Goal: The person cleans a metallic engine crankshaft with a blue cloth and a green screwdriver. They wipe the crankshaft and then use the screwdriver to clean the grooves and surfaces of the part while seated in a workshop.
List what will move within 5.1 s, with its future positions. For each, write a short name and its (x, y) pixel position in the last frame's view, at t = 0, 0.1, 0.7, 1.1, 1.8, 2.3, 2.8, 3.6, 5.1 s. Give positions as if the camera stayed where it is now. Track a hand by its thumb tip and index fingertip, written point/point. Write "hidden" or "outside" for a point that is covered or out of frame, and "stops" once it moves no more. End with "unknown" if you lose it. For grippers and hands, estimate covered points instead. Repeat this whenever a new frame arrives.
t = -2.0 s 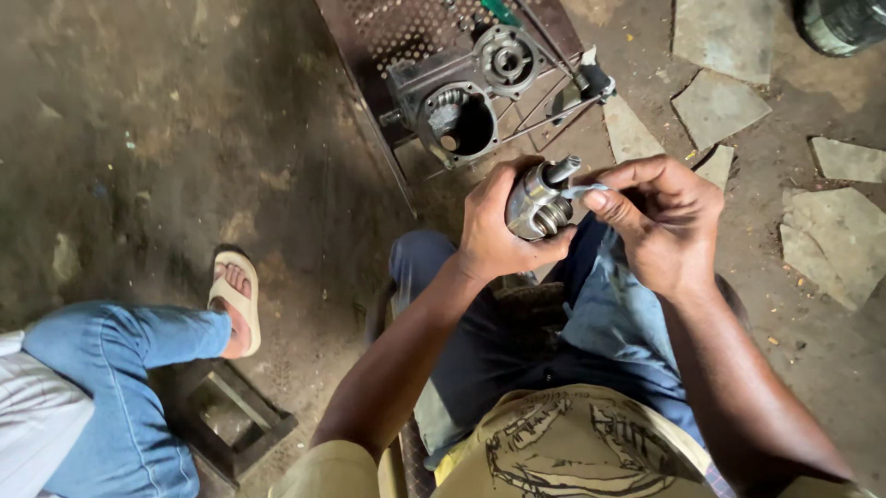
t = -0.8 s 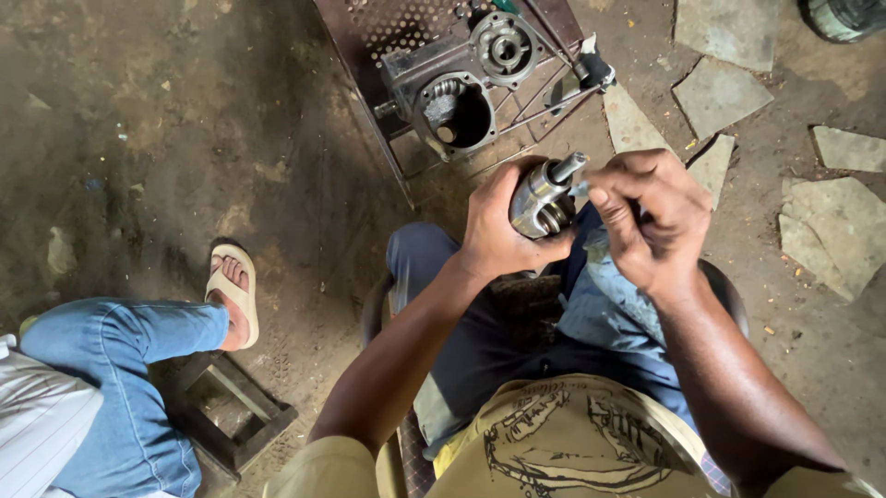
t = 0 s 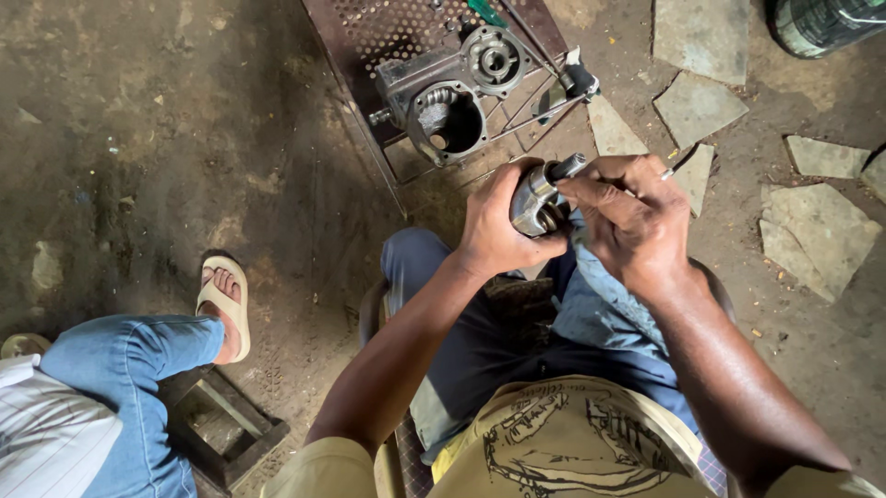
metal crankshaft: (539, 201) (541, 200) (544, 202) (545, 198) (546, 204) (548, 208) (545, 208) (551, 213) (535, 195)
blue cloth: (609, 290) (605, 293) (595, 291) (593, 296) (598, 291) (606, 291) (603, 292) (612, 294) (582, 299)
right hand: (583, 194)/(567, 184) (578, 196)/(564, 185) (577, 187)/(595, 187) (577, 197)/(597, 182) (587, 206)/(596, 194) (593, 203)/(606, 196) (592, 208)/(597, 197) (602, 195)/(611, 186) (587, 195)/(586, 185)

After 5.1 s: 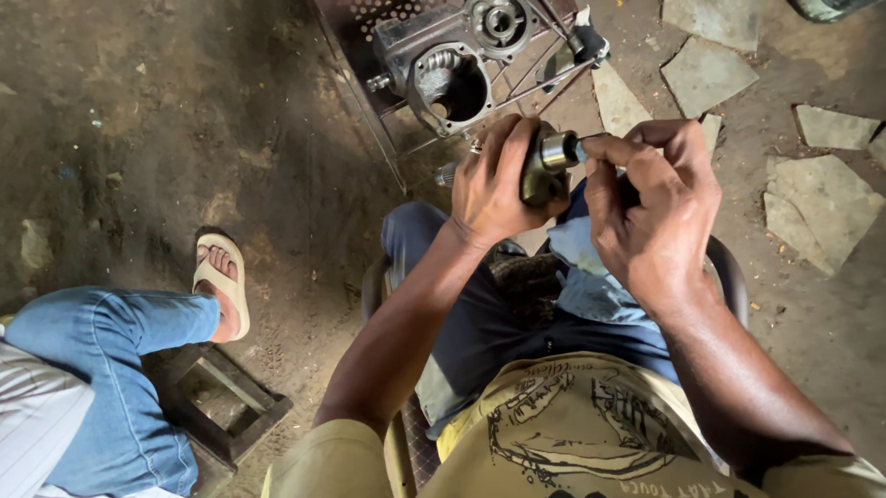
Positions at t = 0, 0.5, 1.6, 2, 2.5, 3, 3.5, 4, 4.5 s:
metal crankshaft: (541, 163) (543, 161) (546, 170) (551, 173) (553, 182) (548, 175) (533, 161) (507, 149) (490, 145)
blue cloth: (592, 270) (585, 266) (607, 254) (616, 262) (620, 251) (620, 259) (618, 254) (634, 276) (601, 299)
left hand: (558, 186)/(532, 117) (561, 181)/(534, 116) (565, 197)/(545, 127) (568, 199)/(548, 129) (577, 206)/(557, 134) (575, 195)/(548, 128) (567, 187)/(529, 119) (547, 170)/(505, 107) (534, 160)/(492, 109)
right hand: (599, 159)/(598, 148) (580, 169)/(584, 151) (585, 171)/(599, 155) (599, 167)/(603, 145) (609, 148)/(609, 128) (632, 147)/(641, 131) (635, 143)/(639, 134) (700, 177)/(699, 167) (591, 292)/(570, 268)

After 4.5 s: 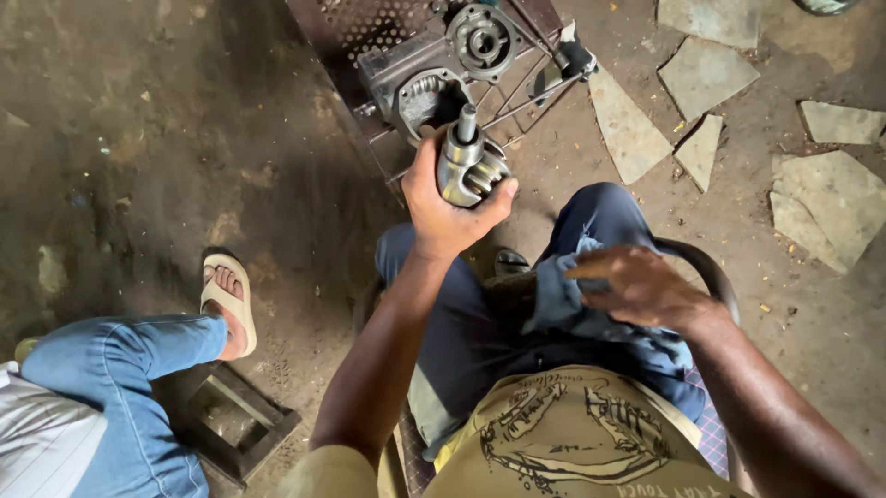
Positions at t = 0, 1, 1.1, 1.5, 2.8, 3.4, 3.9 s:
metal crankshaft: (469, 166) (491, 167) (493, 165) (540, 193) (562, 235) stops
blue cloth: (595, 304) (609, 293) stops
green-handled screwdriver: hidden hidden (537, 27) (792, 130) (773, 313) (786, 267) (756, 329)
left hand: (512, 179)/(469, 132) (526, 184)/(482, 128) (528, 185)/(484, 128) (567, 211)/(537, 151) (569, 241)/(571, 197) stops

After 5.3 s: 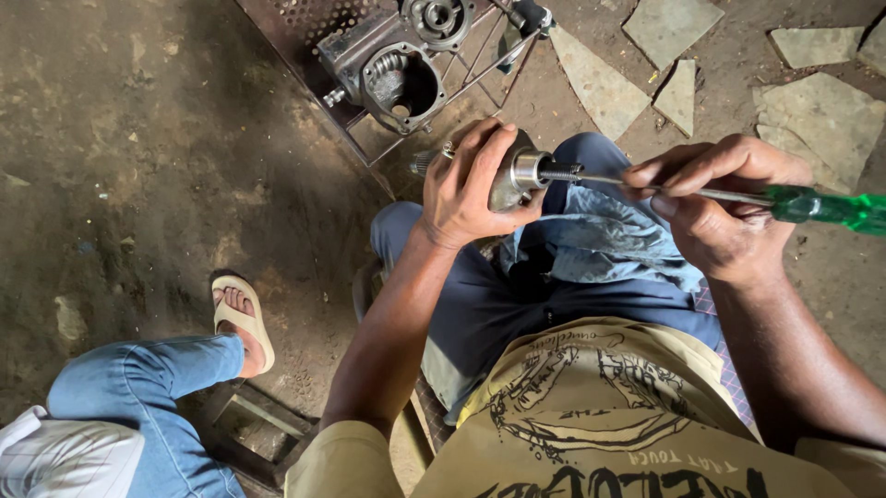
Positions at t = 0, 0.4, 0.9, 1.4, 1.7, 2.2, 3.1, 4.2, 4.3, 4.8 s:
metal crankshaft: (515, 172) (513, 173) (507, 172) (506, 166) (504, 167) (493, 167) stops
green-handled screwdriver: (768, 202) (765, 203) (780, 191) (750, 184) (761, 175) (751, 149) (679, 220) (742, 205) (734, 196) (688, 205)
left hand: (538, 184)/(508, 126) (535, 182)/(505, 128) (533, 179)/(495, 124) (530, 177)/(496, 121) (532, 177)/(493, 121) (524, 171)/(478, 117) (521, 173)/(479, 113) (524, 175)/(480, 118) stops
right hand: (667, 198)/(679, 196) (659, 192)/(674, 193) (677, 184)/(685, 182) (644, 183)/(660, 184) (652, 172)/(666, 172) (651, 155)/(653, 151) (576, 201)/(588, 194) (627, 168)/(644, 160) (617, 165)/(636, 162) (575, 185)/(594, 172)

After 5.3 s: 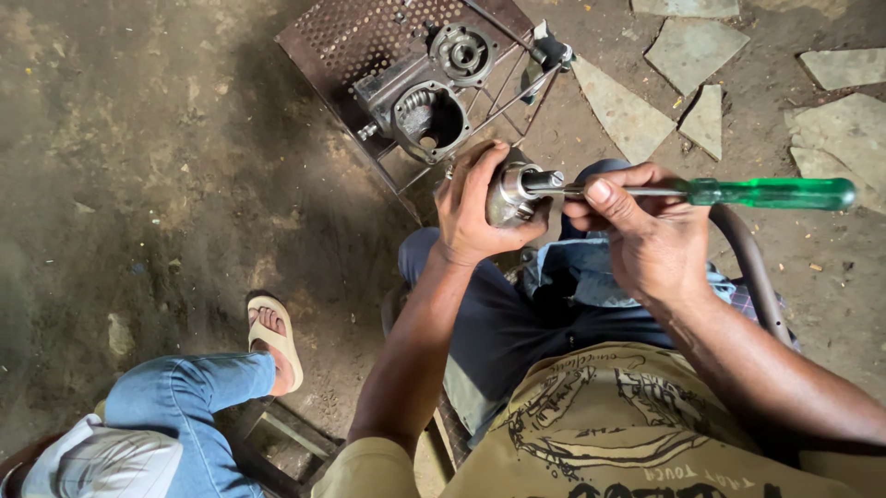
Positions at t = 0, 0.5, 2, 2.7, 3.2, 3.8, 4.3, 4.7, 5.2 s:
green-handled screwdriver: (692, 192) (700, 206) (671, 105) (688, 175) (655, 192) (677, 162) (648, 171) (711, 149) (691, 223)
right hand: (599, 188)/(601, 192) (587, 199)/(601, 185) (598, 162)/(601, 142) (633, 222)/(629, 218) (627, 248)/(629, 242) (647, 220)/(655, 208) (631, 229)/(649, 218) (623, 175)/(626, 168) (600, 209)/(611, 204)

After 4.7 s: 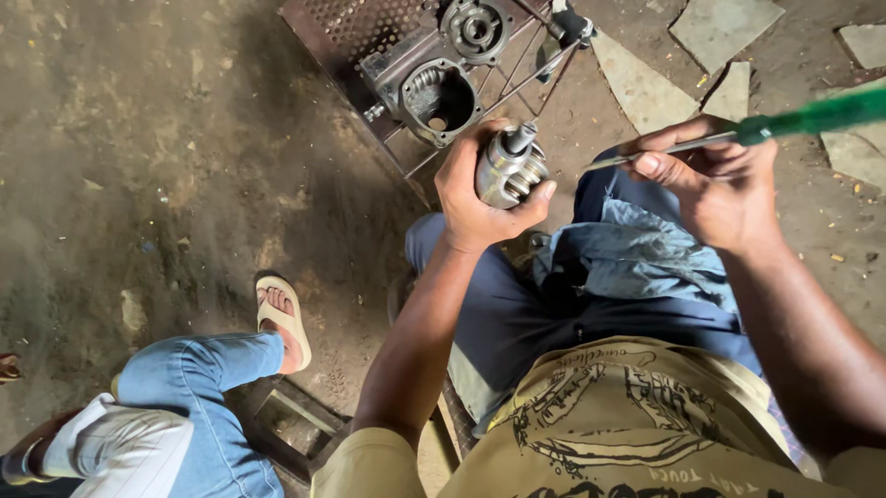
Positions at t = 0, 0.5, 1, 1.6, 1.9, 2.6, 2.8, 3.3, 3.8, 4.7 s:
metal crankshaft: (509, 169) (508, 169) (479, 155) (486, 157) (484, 154) (518, 139) (517, 148) (502, 154) (499, 154) (501, 141)
blue cloth: (637, 259) (637, 259) (637, 259) (637, 259) (637, 259) (637, 259) (637, 259) (668, 265) (669, 260) (686, 260)
green-handled screwdriver: (742, 133) (716, 214) (616, 62) (492, 17) (480, 13) hidden hidden hidden hidden hidden
left hand: (547, 182)/(501, 129) (546, 188)/(500, 130) (514, 170)/(485, 130) (512, 161)/(492, 138) (512, 156)/(488, 137) (542, 152)/(524, 120) (542, 157)/(526, 128) (524, 159)/(510, 123) (498, 149)/(504, 123) (513, 145)/(505, 123)
right hand: (643, 160)/(647, 152) (618, 197)/(629, 191) (591, 116)/(593, 106) (516, 37)/(513, 32) (517, 17)/(522, 13) (606, 214)/(606, 192) (624, 215)/(630, 192) (573, 273)/(544, 258) (569, 261)/(564, 256) (534, 181)/(541, 154)

